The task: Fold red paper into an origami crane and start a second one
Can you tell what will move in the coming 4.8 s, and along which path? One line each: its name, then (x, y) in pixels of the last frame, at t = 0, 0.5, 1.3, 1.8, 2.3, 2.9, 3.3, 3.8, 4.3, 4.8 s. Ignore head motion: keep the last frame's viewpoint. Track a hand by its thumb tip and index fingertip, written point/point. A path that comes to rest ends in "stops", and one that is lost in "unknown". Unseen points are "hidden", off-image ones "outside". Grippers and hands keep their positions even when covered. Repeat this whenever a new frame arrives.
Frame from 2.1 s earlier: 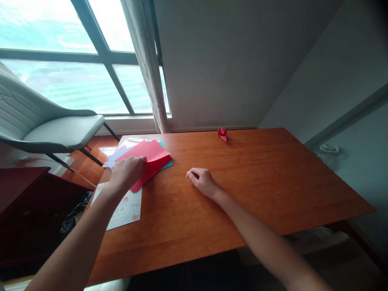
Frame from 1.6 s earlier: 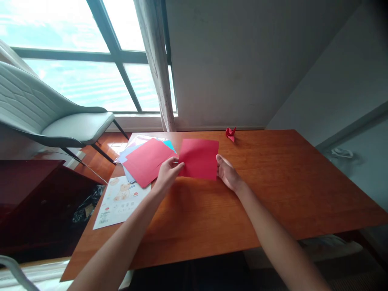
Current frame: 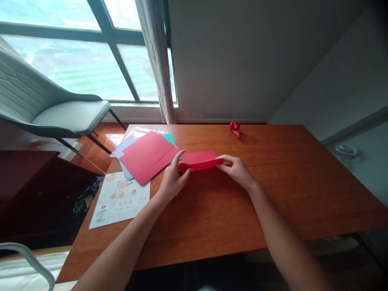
left hand: (190, 169)/(186, 152) (191, 162)/(182, 149) (193, 164)/(185, 153) (191, 162)/(191, 163) stops

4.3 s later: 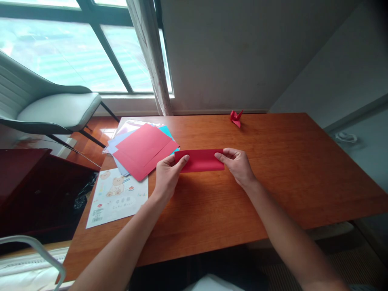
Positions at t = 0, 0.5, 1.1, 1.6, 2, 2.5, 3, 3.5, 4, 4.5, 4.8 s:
red square paper sheet: (199, 160) (199, 160) (200, 160) (200, 161) (200, 160) (204, 168) (204, 170) stops
left hand: (189, 157)/(190, 156) (190, 157)/(189, 157) (189, 156)/(190, 157) (189, 156)/(190, 157) (189, 157)/(190, 156) (195, 164)/(192, 168) (192, 168)/(189, 167) (200, 169)/(204, 171) (208, 180)/(203, 171) (206, 182)/(204, 168) (200, 185)/(203, 167)
right hand: (214, 155)/(218, 155) (214, 155)/(217, 155) (214, 156)/(217, 156) (214, 155)/(218, 156) (214, 155)/(217, 156) (217, 160)/(219, 163) (217, 165)/(220, 166) (209, 168)/(211, 167) (206, 182)/(209, 166) (222, 180)/(219, 167) (222, 180)/(220, 166)

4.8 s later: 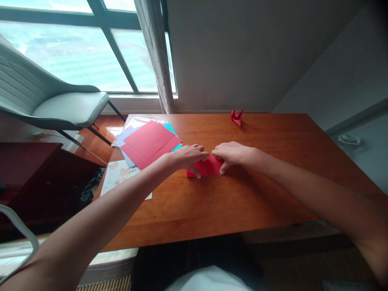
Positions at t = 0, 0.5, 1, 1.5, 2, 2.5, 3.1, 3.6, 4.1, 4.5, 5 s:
left hand: (200, 178)/(204, 162) (203, 177)/(202, 159) (211, 176)/(206, 157) (189, 180)/(189, 162) (189, 180)/(190, 161) (187, 179)/(187, 163) (202, 179)/(205, 177) (200, 173)/(202, 174) (200, 174)/(202, 174) (200, 172)/(201, 174) (189, 171)/(190, 175)
right hand: (222, 174)/(221, 161) (222, 174)/(220, 161) (221, 174)/(221, 161) (220, 176)/(218, 163) (208, 177)/(212, 165) (225, 173)/(230, 166) (214, 172)/(208, 171) (212, 171)/(209, 173) (211, 171)/(208, 169) (211, 169)/(209, 170) (226, 168)/(221, 168)

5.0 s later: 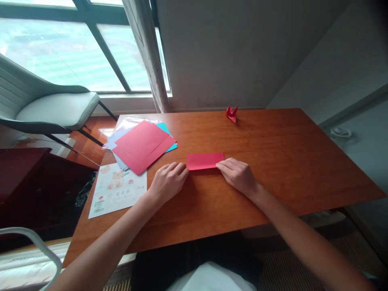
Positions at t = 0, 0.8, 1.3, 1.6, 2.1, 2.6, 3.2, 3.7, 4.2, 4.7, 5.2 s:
red square paper sheet: (205, 161) (197, 149) (202, 152) (203, 155) (203, 158) stops
left hand: (184, 172)/(185, 175) (193, 153)/(193, 144) (203, 156)/(201, 150) (202, 157)/(203, 154) (198, 153)/(198, 155) stops
right hand: (222, 167)/(216, 167) (204, 159)/(202, 159) (207, 152)/(206, 149) (208, 153)/(213, 143) (207, 153)/(210, 154) stops

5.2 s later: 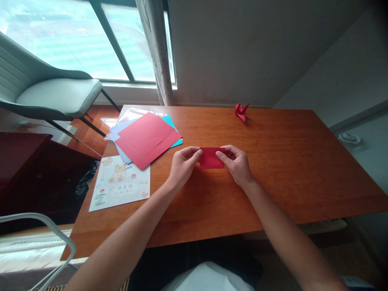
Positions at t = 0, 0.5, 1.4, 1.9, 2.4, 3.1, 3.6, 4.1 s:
red square paper sheet: (211, 158) (210, 158) (210, 170) (210, 172) (209, 170) (210, 172) (209, 172) (213, 171)
left hand: (205, 151)/(205, 154) (205, 152)/(204, 156) (199, 163)/(200, 161) (206, 168)/(207, 169) (209, 178)/(206, 169) (210, 182)/(206, 169) (201, 183)/(204, 170) (214, 184)/(207, 167)
right hand: (216, 152)/(218, 153) (216, 152)/(218, 153) (214, 161)/(215, 163) (212, 169)/(215, 166) (207, 181)/(212, 164) (215, 180)/(213, 163) stops

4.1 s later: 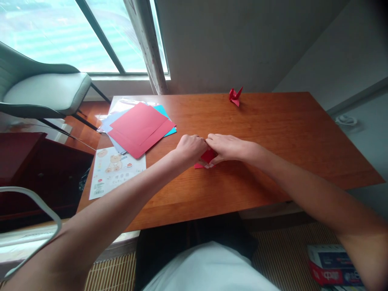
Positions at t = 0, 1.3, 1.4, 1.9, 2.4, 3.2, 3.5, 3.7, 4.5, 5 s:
red square paper sheet: (207, 158) (202, 156) (203, 156) (202, 158) (203, 161) (202, 144) (203, 145) (207, 146) (205, 153) (203, 151)
left hand: (209, 170)/(201, 154) (201, 186)/(204, 167) (201, 188)/(204, 167) (190, 183)/(194, 164) (190, 181)/(194, 164) (201, 137)/(200, 135) (197, 136)/(201, 137) (206, 145)/(204, 139) (204, 149)/(206, 148) (199, 143)/(192, 142)
right hand: (209, 168)/(208, 151) (209, 183)/(202, 168) (209, 183)/(202, 168) (217, 177)/(209, 168) (205, 154)/(207, 152) (208, 138)/(212, 137) (210, 138)/(209, 137) (211, 140)/(210, 143) (218, 132)/(215, 139) (215, 138)/(214, 134)

